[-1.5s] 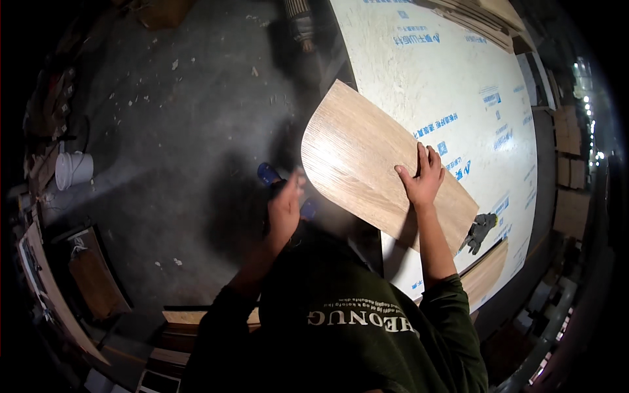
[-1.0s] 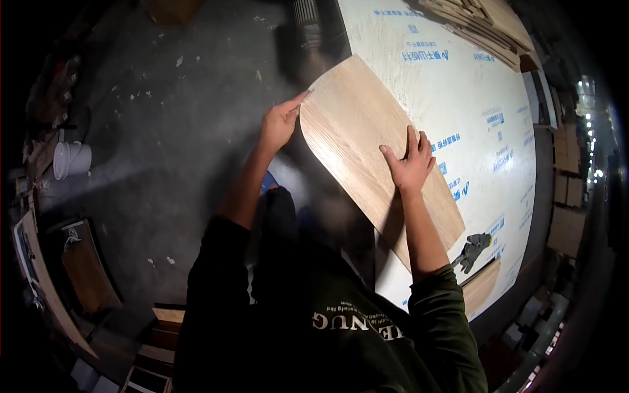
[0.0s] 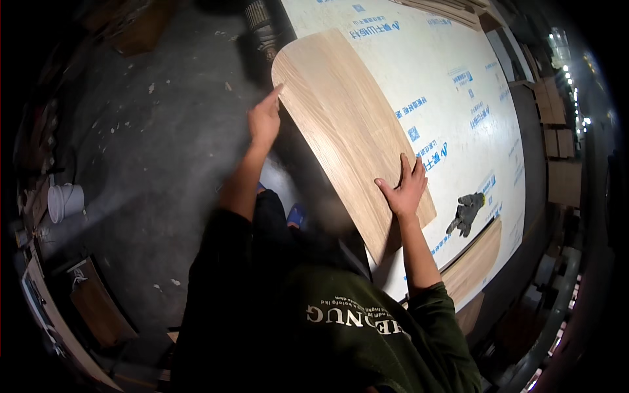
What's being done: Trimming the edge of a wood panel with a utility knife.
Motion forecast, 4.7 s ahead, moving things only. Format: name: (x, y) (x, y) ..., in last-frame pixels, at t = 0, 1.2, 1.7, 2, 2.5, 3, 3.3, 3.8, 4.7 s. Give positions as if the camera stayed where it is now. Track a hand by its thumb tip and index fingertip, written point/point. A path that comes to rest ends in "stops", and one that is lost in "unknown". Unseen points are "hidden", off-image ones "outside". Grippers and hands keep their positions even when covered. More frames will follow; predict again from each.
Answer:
wood panel with a rounded corner: hidden (353, 112) (355, 109) (358, 105) (359, 135) (357, 138) (357, 138) (357, 139) (354, 123)
orange and black utility knife: (269, 110) (300, 230) (286, 241) (246, 219) (261, 226) (306, 185) (314, 208) (260, 124) (287, 169)
left hand: (276, 107)/(282, 90) (324, 237)/(344, 230) (314, 248)/(329, 238) (259, 211)/(257, 193) (266, 213)/(270, 209) (315, 183)/(309, 184) (323, 204)/(318, 205) (279, 109)/(286, 94) (303, 159)/(320, 140)

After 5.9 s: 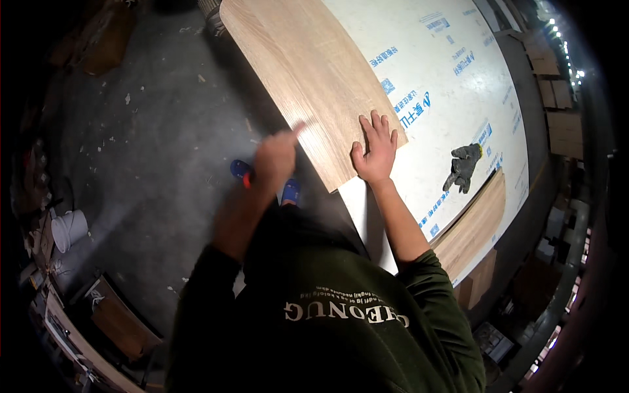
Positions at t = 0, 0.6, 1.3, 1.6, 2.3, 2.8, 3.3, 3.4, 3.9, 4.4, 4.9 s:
wood panel with a rounded corner: (316, 77) (315, 71) (311, 75) (311, 75) (312, 72) (312, 71) (308, 71) (309, 71) (309, 73) (313, 73) (320, 94)
orange and black utility knife: (273, 157) (261, 197) (280, 214) (283, 215) (261, 215) (286, 206) (278, 191) (280, 195) (268, 176) (240, 154) (263, 183)
left hand: (291, 150)/(305, 131) (264, 170)/(260, 153) (284, 202)/(276, 174) (292, 214)/(285, 190) (275, 213)/(264, 195) (306, 204)/(296, 191) (297, 187)/(288, 183) (298, 189)/(289, 185) (287, 166)/(275, 166) (252, 143)/(246, 138) (276, 172)/(271, 172)
right hand: (358, 145)/(363, 118) (302, 164)/(316, 126) (284, 195)/(283, 184) (328, 161)/(318, 164) (314, 190)/(306, 160) (337, 121)/(351, 95) (341, 121)/(355, 96) unknown

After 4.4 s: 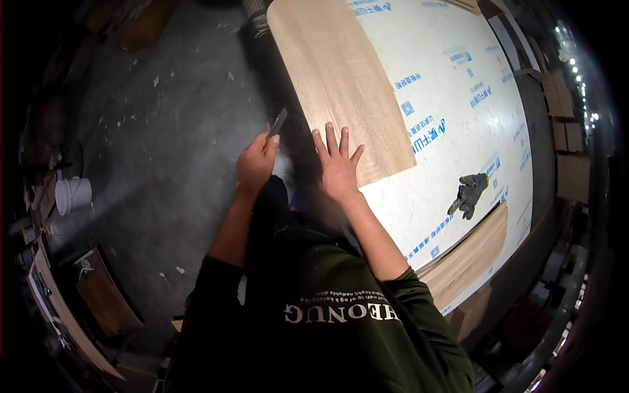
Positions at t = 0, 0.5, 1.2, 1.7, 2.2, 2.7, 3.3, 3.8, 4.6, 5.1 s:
wood panel with a rounded corner: (340, 86) (344, 106) (346, 107) (351, 103) (353, 127) (356, 124) (352, 122) (350, 105) (355, 115) (325, 45)
orange and black utility knife: (261, 149) (279, 181) (289, 164) (271, 92) (273, 160) (251, 217) (242, 204) (199, 170) (202, 99) (241, 84)
left hand: (275, 140)/(269, 136) (293, 172)/(287, 171) (309, 161)/(297, 161) (288, 83)/(275, 91) (287, 148)/(285, 156) (245, 198)/(257, 202) (248, 197)/(249, 193) (200, 143)/(206, 153) (215, 82)/(214, 93) (257, 66)/(261, 71)
right hand: (321, 173)/(319, 133) (329, 198)/(327, 174) (370, 176)/(373, 160) (344, 196)/(362, 172) (353, 208)/(368, 179) (298, 133)/(301, 125) (300, 157)/(305, 123) (252, 98)/(270, 62) (256, 107)/(273, 75) (311, 104)/(303, 74)

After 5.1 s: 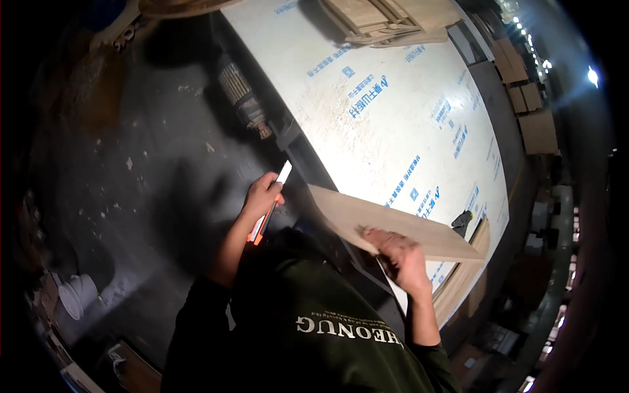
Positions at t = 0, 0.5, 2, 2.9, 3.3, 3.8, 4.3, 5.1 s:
wood panel with a rounded corner: (393, 228) (384, 219) (384, 238) (386, 226) (381, 230) (381, 237) stops
orange and black utility knife: (269, 203) (288, 207) (262, 175) (219, 242) (224, 236) (267, 196) (271, 180) (271, 209)
left hand: (280, 182)/(282, 183) (311, 185)/(313, 178) (297, 176)/(300, 175) (227, 216)/(231, 213) (238, 209)/(242, 207) (296, 192)/(289, 192) (298, 176)/(293, 177) (292, 215)/(311, 208)
right hand: (376, 257)/(367, 236) (383, 236)/(388, 224) (359, 279)/(356, 262) (299, 187)/(323, 157) (303, 193)/(317, 163) (333, 201)/(340, 187) (332, 202)/(339, 189) (334, 195)/(343, 182)

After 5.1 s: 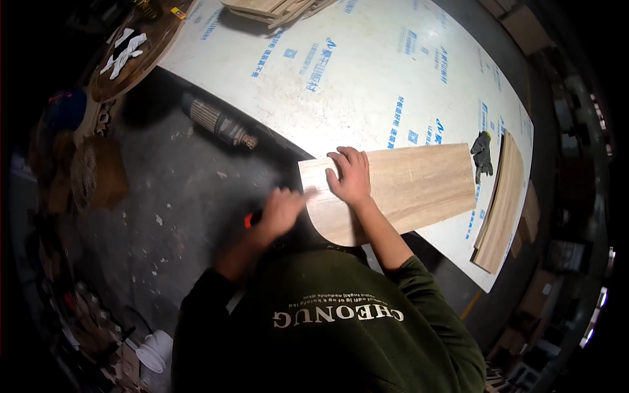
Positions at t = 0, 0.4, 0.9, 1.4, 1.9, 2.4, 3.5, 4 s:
wood panel with a rounded corner: (393, 191) (392, 180) (388, 176) (378, 173) (377, 170) (374, 168) (361, 167) (352, 157)
orange and black utility knife: (275, 208) (273, 196) (287, 242) (331, 258) (318, 243) (325, 245) (299, 219) (370, 251)
left hand: (297, 206)/(312, 193) (297, 191)/(312, 176) (302, 224)/(313, 205) (335, 237)/(339, 217) (322, 225)/(319, 206) (327, 228)/(323, 209) (301, 201)/(294, 186) (382, 232)/(387, 217)
right hand: (329, 171)/(331, 155) (326, 152)/(330, 137) (364, 166)/(371, 137) (439, 169)/(449, 148) (440, 176)/(450, 159) (441, 174)/(451, 157) (427, 215)/(429, 189) (409, 205)/(408, 182)

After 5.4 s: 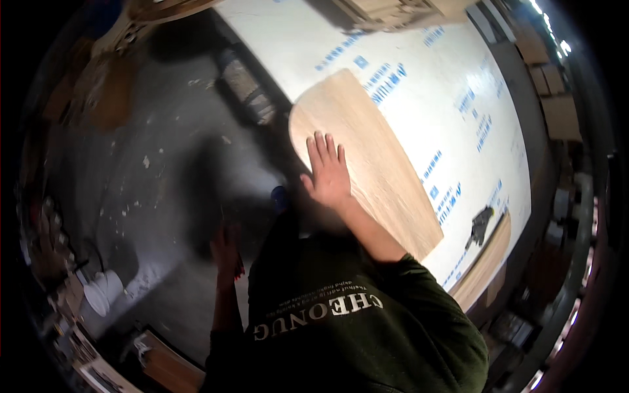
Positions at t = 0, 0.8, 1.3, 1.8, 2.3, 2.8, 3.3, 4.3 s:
wood panel with a rounded corner: (370, 169) (519, 254) (528, 292) (518, 297) (496, 296) (474, 272) (500, 277) hidden
orange and black utility knife: (231, 251) (296, 166) (367, 204) (343, 192) (350, 202) (445, 204) (443, 200) hidden
left hand: (230, 232)/(224, 219) (309, 132)/(308, 122) (383, 183)/(380, 174) (363, 176)/(360, 167) (366, 189)/(363, 181) (435, 215)/(443, 185) (359, 257)/(359, 231) (196, 211)/(195, 212)
right hand: (305, 176)/(314, 139) (442, 247)/(448, 241) (467, 266)/(468, 265) (463, 253)/(460, 257) (481, 307)/(471, 308) (461, 299)/(460, 301) (396, 215)/(399, 211) outside

